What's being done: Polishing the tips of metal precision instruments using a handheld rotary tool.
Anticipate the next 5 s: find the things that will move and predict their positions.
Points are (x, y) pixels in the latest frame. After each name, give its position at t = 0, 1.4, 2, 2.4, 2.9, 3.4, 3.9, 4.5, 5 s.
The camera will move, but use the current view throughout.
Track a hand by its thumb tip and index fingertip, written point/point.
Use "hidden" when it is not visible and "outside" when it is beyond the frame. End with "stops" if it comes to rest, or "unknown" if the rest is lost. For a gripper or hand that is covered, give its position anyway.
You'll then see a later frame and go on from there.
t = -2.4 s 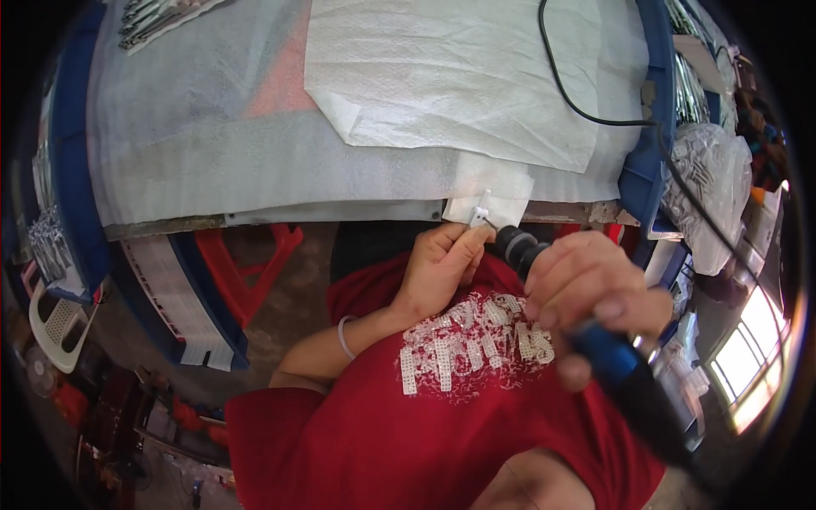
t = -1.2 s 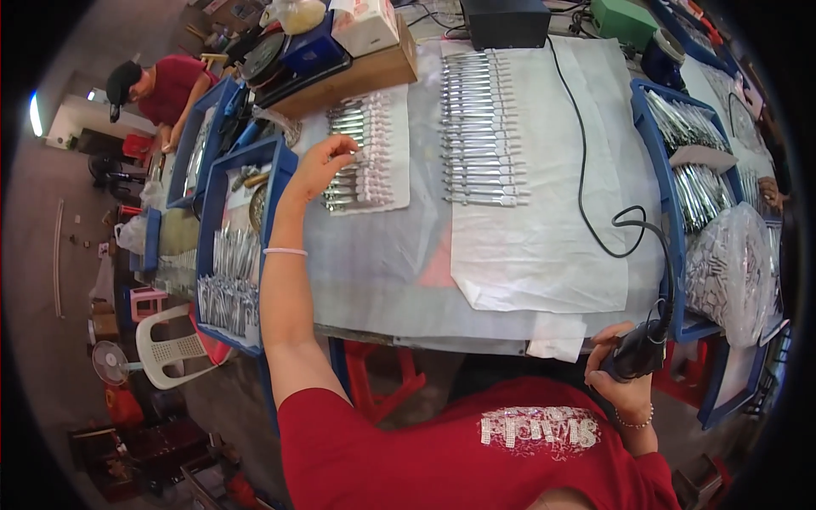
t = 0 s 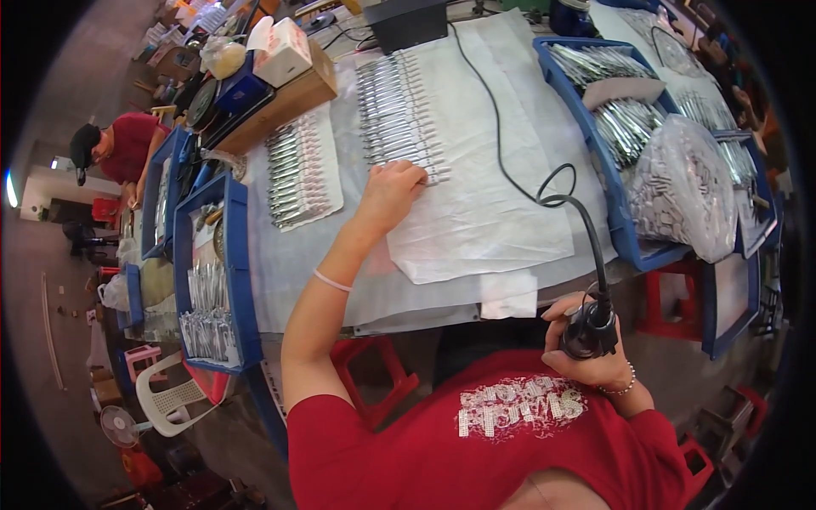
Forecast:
black and blue rotary tool: (589, 331) (568, 290) (566, 290) (553, 305) (561, 307) (559, 315) (566, 343) (533, 347) (526, 348)
metal compass with white head: (416, 184) (504, 338) (506, 333) (511, 337) (511, 336) (515, 324) stops
left hand: (419, 185)/(421, 180) (498, 319)/(519, 338) (495, 313)/(521, 331) (499, 319)/(523, 338) (500, 317)/(524, 335) (512, 325)/(530, 333) (519, 326)/(534, 332) stops
right hand: (543, 356)/(552, 319) (543, 313)/(548, 284) (544, 311)/(551, 288) (533, 322)/(538, 292) (533, 328)/(537, 300) (527, 340)/(529, 309) (554, 390)/(572, 318) (514, 387)/(530, 338) (505, 382)/(521, 345)

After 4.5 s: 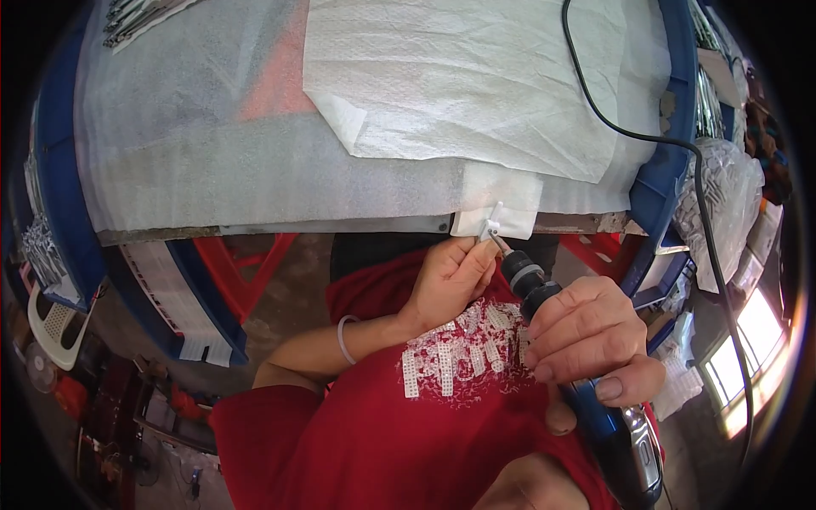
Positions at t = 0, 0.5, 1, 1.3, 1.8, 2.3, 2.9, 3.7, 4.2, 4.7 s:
left hand: (491, 242)/(506, 259) (491, 242)/(503, 264) (494, 246)/(494, 273) (494, 244)/(491, 273) (493, 243)/(505, 261) (494, 244)/(504, 260) (494, 243)/(503, 260) (492, 242)/(489, 272) (492, 242)/(499, 260) (490, 243)/(498, 260)
right hand: (536, 425)/(604, 390) (531, 426)/(582, 390) (544, 395)/(568, 380) (526, 412)/(574, 378) (532, 422)/(596, 387) (538, 407)/(580, 375) (531, 411)/(584, 376) (522, 416)/(577, 372) (532, 420)/(600, 378) (529, 417)/(587, 370)

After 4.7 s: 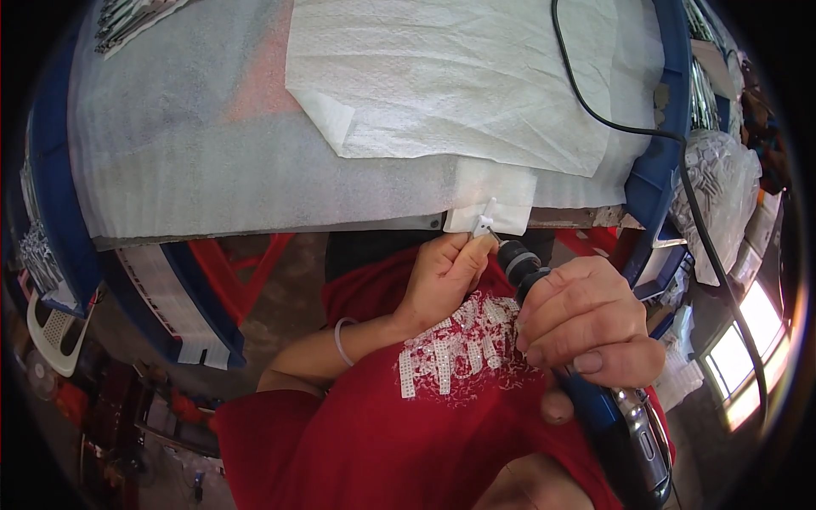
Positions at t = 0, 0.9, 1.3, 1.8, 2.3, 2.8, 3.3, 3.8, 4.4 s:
black and blue rotary tool: (589, 380) (631, 218) (663, 302) (635, 258) (647, 269) (660, 296) (649, 305) (621, 290) (583, 232)
metal compass with white head: (482, 228) (482, 275) hidden outside hidden hidden hidden hidden hidden
metal compass with white head: hidden outside outside outside outside outside outside outside (474, 270)
left hand: (486, 239)/(494, 256) (486, 244)/(510, 278) unknown
right hand: (530, 414)/(588, 365) (578, 241)/(570, 178) (586, 323)/(611, 239) (554, 288)/(585, 208) (566, 299)/(593, 216) (599, 323)/(632, 260) (592, 328)/(621, 277) (559, 317)/(578, 262) (529, 262)/(544, 215)

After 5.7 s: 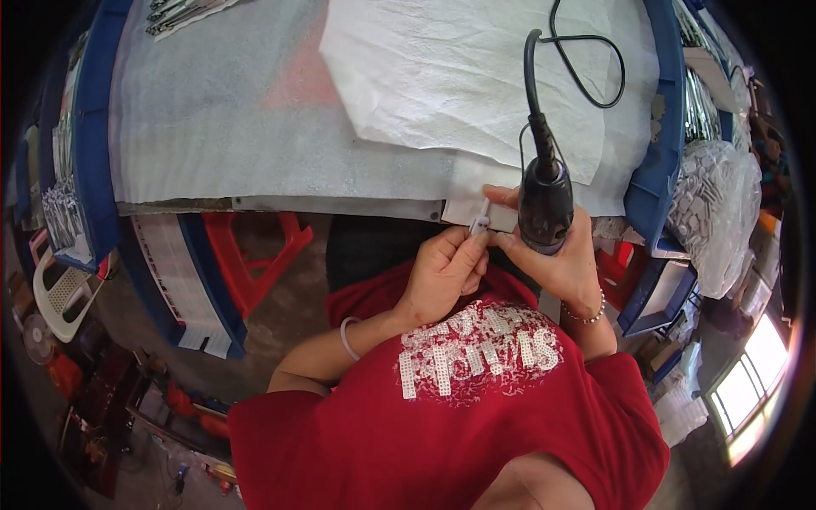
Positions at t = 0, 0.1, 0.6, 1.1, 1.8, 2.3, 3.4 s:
black and blue rotary tool: (544, 210) (537, 216) (606, 360) (571, 358) (558, 355) (554, 363) (571, 347)
right hand: (498, 239)/(504, 190) (498, 244)/(507, 199) (567, 411)/(643, 343) (530, 417)/(594, 347) (504, 383)/(546, 344) (496, 394)/(547, 350) (513, 383)/(559, 338)

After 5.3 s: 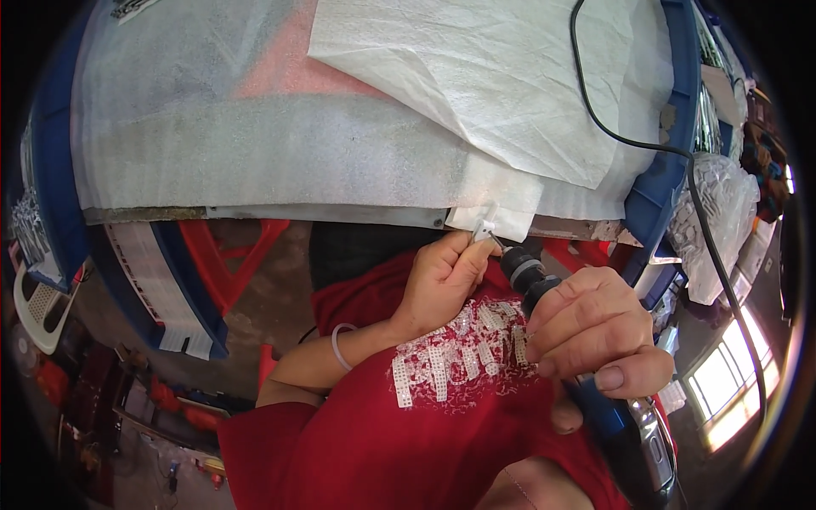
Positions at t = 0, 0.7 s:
black and blue rotary tool: (594, 386) (641, 390)
right hand: (542, 428)/(604, 380) (595, 415)/(659, 339)

